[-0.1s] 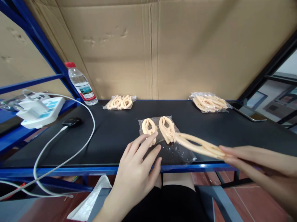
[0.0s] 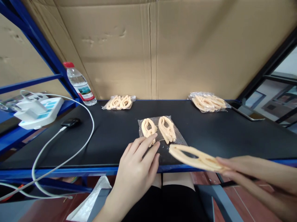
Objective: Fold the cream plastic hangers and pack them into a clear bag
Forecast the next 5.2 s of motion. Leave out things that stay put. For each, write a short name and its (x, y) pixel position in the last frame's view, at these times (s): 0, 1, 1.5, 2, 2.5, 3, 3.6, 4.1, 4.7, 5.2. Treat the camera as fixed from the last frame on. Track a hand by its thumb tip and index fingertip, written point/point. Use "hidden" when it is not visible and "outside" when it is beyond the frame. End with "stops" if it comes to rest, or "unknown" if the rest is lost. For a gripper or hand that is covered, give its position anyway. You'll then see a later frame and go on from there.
folded cream plastic hanger: (196, 158) (159, 127) (158, 127) (161, 127) (162, 128) (162, 129) (166, 135) (167, 135) (165, 135) (164, 135)
left hand: (154, 154)/(162, 144) (157, 152)/(171, 136) (157, 153)/(170, 138) (159, 158)/(169, 148) (145, 158)/(153, 143) (151, 153)/(153, 154) (139, 160)/(143, 162) (141, 158)/(146, 163) (143, 146)/(139, 160) (139, 148)/(145, 142)
right hand: (227, 174)/(220, 165) (169, 137)/(164, 143) (168, 139)/(163, 136) (172, 143)/(169, 136) (202, 140)/(195, 129) (188, 140)/(185, 137) (194, 153)/(191, 157) (195, 152)/(193, 157) (187, 141)/(196, 152) (184, 143)/(185, 144)

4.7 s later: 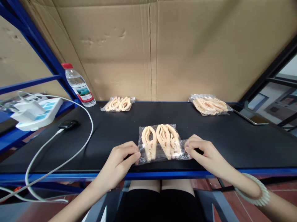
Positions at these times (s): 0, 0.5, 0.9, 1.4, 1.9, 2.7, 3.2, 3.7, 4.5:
clear plastic bag of cream hangers: (161, 144) (160, 142) (159, 142) (159, 142) (158, 141) (137, 121) (123, 109) (117, 104) (112, 103)
left hand: (140, 152)/(136, 166) (137, 154)/(143, 148) (136, 158)/(140, 158) (140, 166)/(146, 158) (138, 164)/(143, 160) (120, 99)/(120, 106) unknown
right hand: (187, 147)/(196, 160) (184, 149)/(185, 151) (187, 150)/(177, 146) (187, 156)/(178, 146) (190, 150)/(179, 145) (154, 100)/(149, 102) unknown

